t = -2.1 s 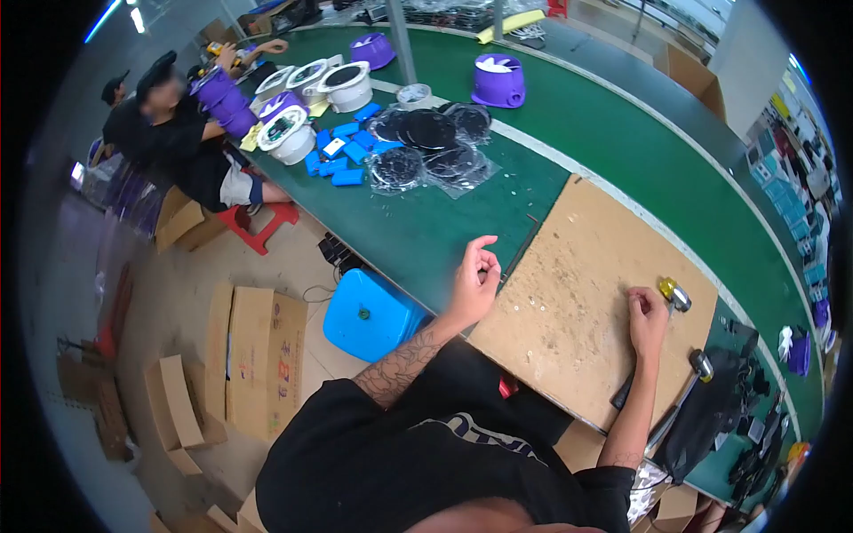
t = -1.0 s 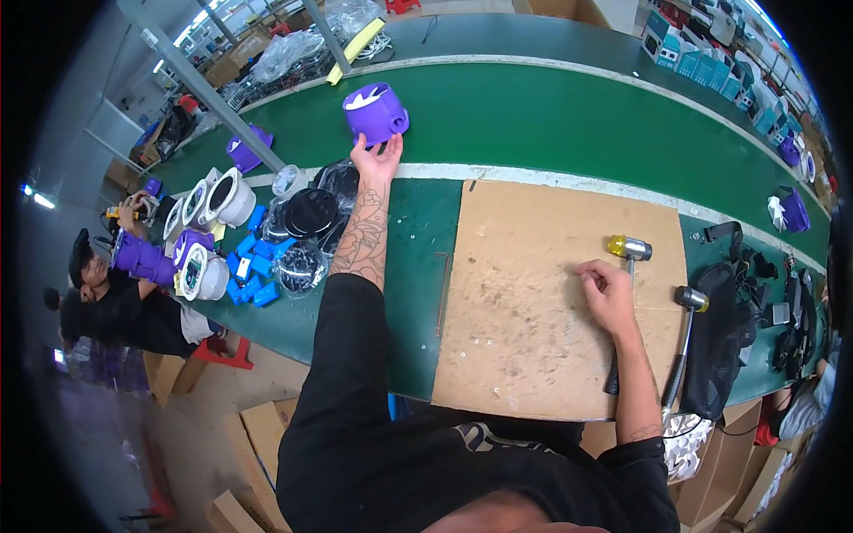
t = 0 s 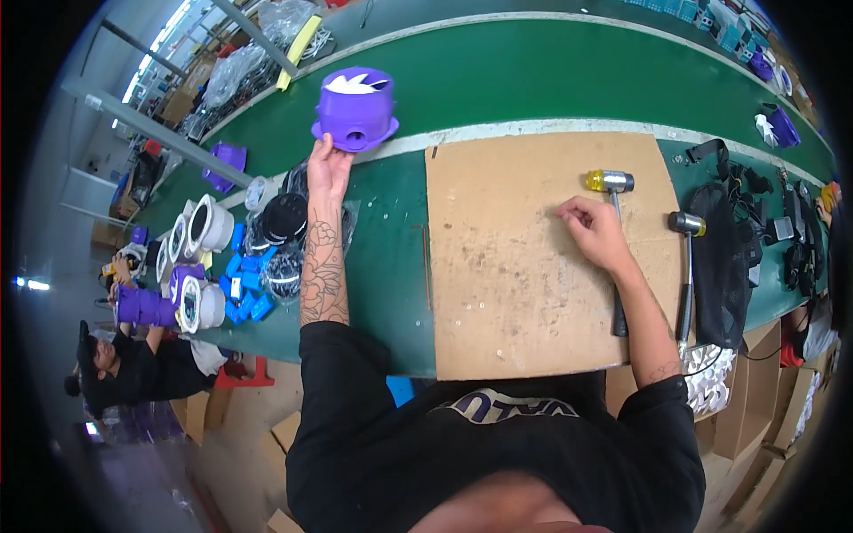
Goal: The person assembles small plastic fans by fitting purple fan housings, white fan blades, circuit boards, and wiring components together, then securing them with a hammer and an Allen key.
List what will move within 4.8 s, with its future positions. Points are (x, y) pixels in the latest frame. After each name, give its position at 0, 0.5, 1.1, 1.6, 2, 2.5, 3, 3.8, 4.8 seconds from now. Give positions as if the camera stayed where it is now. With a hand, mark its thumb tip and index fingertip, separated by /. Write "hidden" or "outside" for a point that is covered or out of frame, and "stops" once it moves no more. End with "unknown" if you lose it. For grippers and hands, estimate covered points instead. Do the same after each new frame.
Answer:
purple fan housing: (356, 112) (452, 175) (514, 234) stops
yellow-faced hammer: (616, 213) (616, 213) (616, 213) (616, 213) (616, 213) (613, 226) (621, 224) (578, 222) (629, 199)
Allen key: (425, 263) (425, 263) (425, 263) (400, 274) (371, 212) (457, 204) (496, 184) (521, 196) (457, 180)
left hand: (323, 135)/(328, 122) (423, 185)/(417, 180) (418, 250)/(420, 233) (407, 253)/(397, 222) (382, 216)/(387, 209) (461, 197)/(470, 183) (497, 184)/(504, 178) (515, 199)/(523, 195) (463, 179)/(479, 174)
right hand: (570, 217)/(562, 214) (568, 209)/(558, 204) (580, 187)/(570, 180) (570, 186)/(562, 178) (582, 190)/(574, 183) (608, 258)/(625, 244) (618, 257)/(628, 248) (621, 272)/(614, 222) (646, 246)/(649, 211)

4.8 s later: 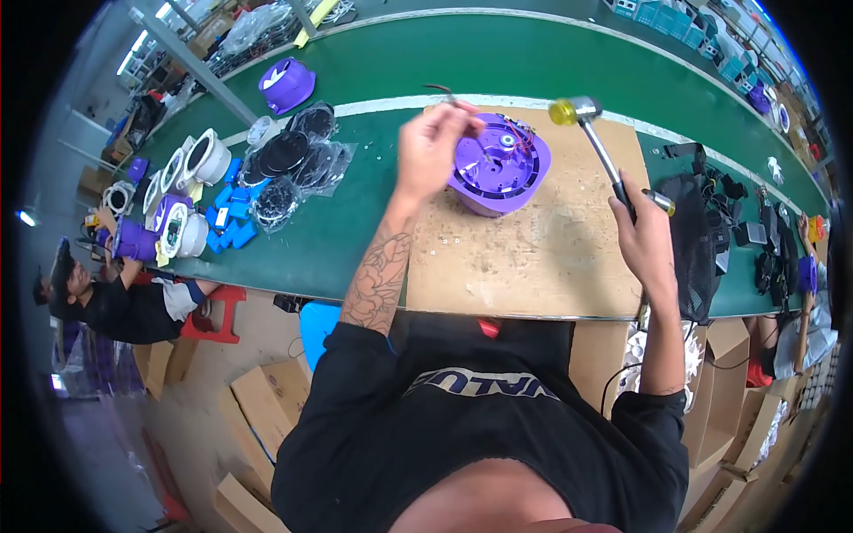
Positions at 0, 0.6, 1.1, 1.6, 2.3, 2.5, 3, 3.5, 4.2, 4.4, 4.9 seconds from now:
purple fan housing: (497, 164) (486, 157) (508, 141) (527, 144) (498, 164) (503, 165) (493, 167) (497, 128) (575, 69) (583, 70) (611, 77)
white fan blade: hidden hidden (455, 162) (483, 161) (408, 172) (409, 172) (400, 173) (394, 187) (435, 107) (492, 70) (495, 67)
yellow-faced hammer: (604, 157) (598, 189) stops
Allen key: (457, 107) (440, 158) (429, 191) stops
left hand: (462, 111)/(475, 112) (433, 169)/(433, 154) (452, 171)/(459, 159) (501, 182)/(456, 117) (396, 171)/(372, 141) (399, 170)/(376, 141) (387, 178)/(374, 149) (360, 184)/(376, 165) (457, 114)/(423, 74) (503, 92)/(489, 42) (483, 66)/(468, 52)
right hand: (617, 200)/(622, 172) (488, 219)/(493, 174) (502, 185)/(523, 158) (534, 181)/(540, 164) (502, 213)/(502, 191) (508, 215)/(509, 191) (504, 230)/(501, 198) (518, 174)/(508, 151) (570, 87)/(569, 56) (563, 105)/(567, 65) (570, 206)/(571, 176)

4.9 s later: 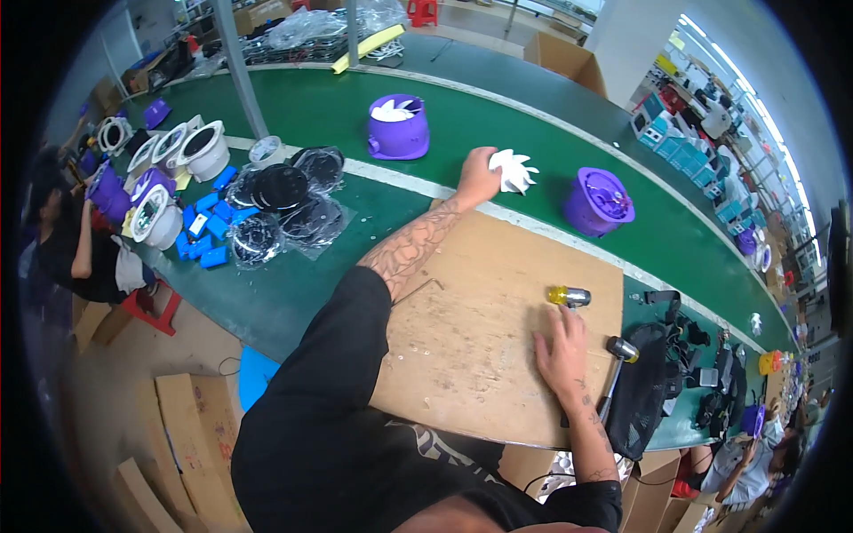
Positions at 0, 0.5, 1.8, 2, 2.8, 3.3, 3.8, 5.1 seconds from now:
purple fan housing: (399, 128) (403, 121) (520, 280) (523, 292) stops
white fan blade: (512, 171) (540, 180) stops
yellow-faced hammer: (568, 305) (568, 305) (568, 305) (568, 305) (575, 334) (580, 334) (583, 331) (596, 299)
Allen key: (417, 289) (417, 289) hidden hidden (478, 236) (523, 257) stops
left hand: (502, 169)/(493, 149) (401, 137)/(411, 138) (484, 272)/(505, 256) (471, 320)/(492, 297) (464, 197)/(471, 187) (521, 239)/(530, 230) (526, 248)/(534, 236) (523, 259)/(525, 254)
right hand: (542, 337)/(552, 310) (553, 331)/(561, 315) (555, 325)/(560, 314) (555, 324)/(561, 312) (567, 355)/(580, 349) (580, 354)/(584, 347) (582, 355)/(582, 348) (591, 340)/(602, 309)

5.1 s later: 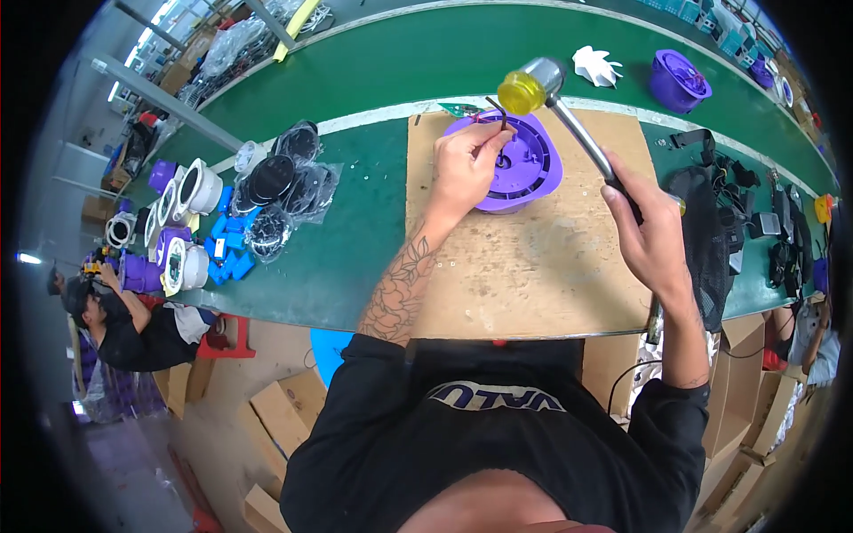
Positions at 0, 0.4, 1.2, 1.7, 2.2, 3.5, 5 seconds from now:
purple fan housing: (514, 163) (514, 163) (514, 163) (500, 159) (520, 155) (518, 185) (491, 203)
yellow-faced hammer: (586, 143) (592, 102) (619, 159) (591, 161) stops
Allen key: (503, 128) (501, 128) (411, 138) (385, 216) stops
purple plastic ring shroud: hidden hidden hidden hidden (501, 160) (491, 195) (470, 211)
left hand: (504, 136)/(505, 130) (506, 134)/(508, 130) (420, 125)/(420, 126) (463, 194)/(453, 149) (515, 190)/(482, 141) (541, 242)/(464, 152) (448, 183)/(469, 159)
right hand: (607, 194)/(605, 155) (610, 173)/(604, 120) (631, 195)/(634, 171) (501, 205)/(502, 149) (521, 174)/(543, 133) (548, 182)/(553, 168) (525, 201)/(528, 152)

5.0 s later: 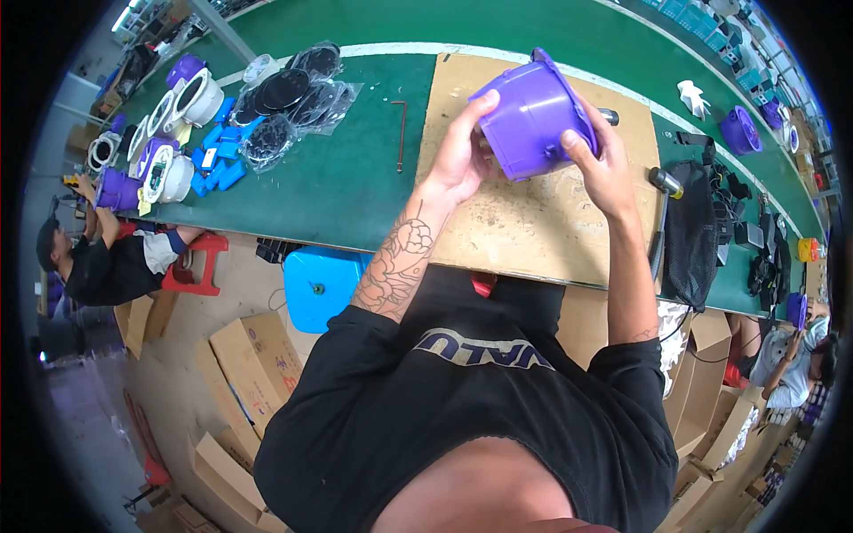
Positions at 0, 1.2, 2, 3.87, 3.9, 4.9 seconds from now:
purple fan housing: (536, 117) (537, 115) (545, 121) (559, 92) (560, 91) (542, 96)
white fan blade: hidden hidden (501, 128) (510, 103) (510, 103) (494, 108)
purple plastic ring shroud: (507, 128) (507, 122) (513, 126) (487, 168) stops
left hand: (493, 97)/(504, 92) (517, 116)/(494, 92) (555, 163)/(488, 81) (544, 135)/(478, 55) (543, 134)/(475, 56) (454, 76)/(459, 73)
right hand: (561, 128)/(564, 94) (564, 100)/(558, 87) (573, 112)/(561, 98) (571, 106)/(557, 87) (569, 107)/(556, 87) (542, 125)/(552, 79)

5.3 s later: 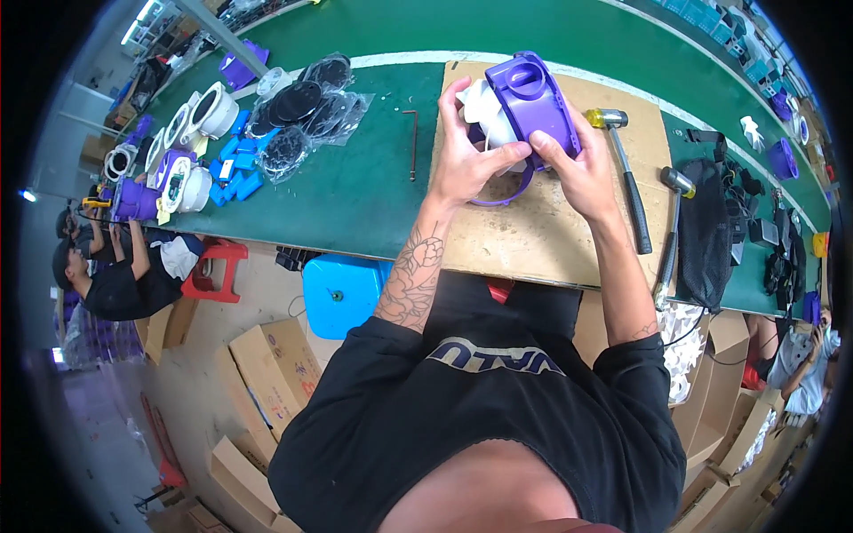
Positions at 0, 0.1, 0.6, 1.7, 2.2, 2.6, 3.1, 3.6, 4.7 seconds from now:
purple fan housing: (532, 107) (532, 105) (522, 112) (543, 110) (527, 111) (495, 123) (488, 138) stops
white fan blade: (486, 115) (485, 115) (477, 126) (497, 126) (480, 127) (458, 168) hidden hidden hidden
yellow-faced hammer: (622, 159) (622, 159) (622, 159) (622, 159) (622, 159) (622, 159) (622, 159) (627, 161) (583, 113)
Allen key: (414, 144) (414, 144) (414, 144) (414, 144) (414, 144) (414, 144) (404, 148) (397, 87) (490, 111)
left hand: (529, 146)/(470, 81) (523, 145)/(468, 82) (505, 137)/(456, 87) (530, 161)/(475, 92) (506, 154)/(454, 95) (387, 143)/(383, 118) (411, 139)/(399, 118) (405, 91)/(409, 80) (485, 126)/(493, 124)
right hand: (531, 137)/(539, 89) (528, 138)/(537, 88) (522, 143)/(532, 89) (524, 152)/(549, 98) (510, 143)/(548, 89) (498, 177)/(477, 118) (503, 208)/(481, 168) (628, 196)/(641, 181) (620, 168)/(611, 119)

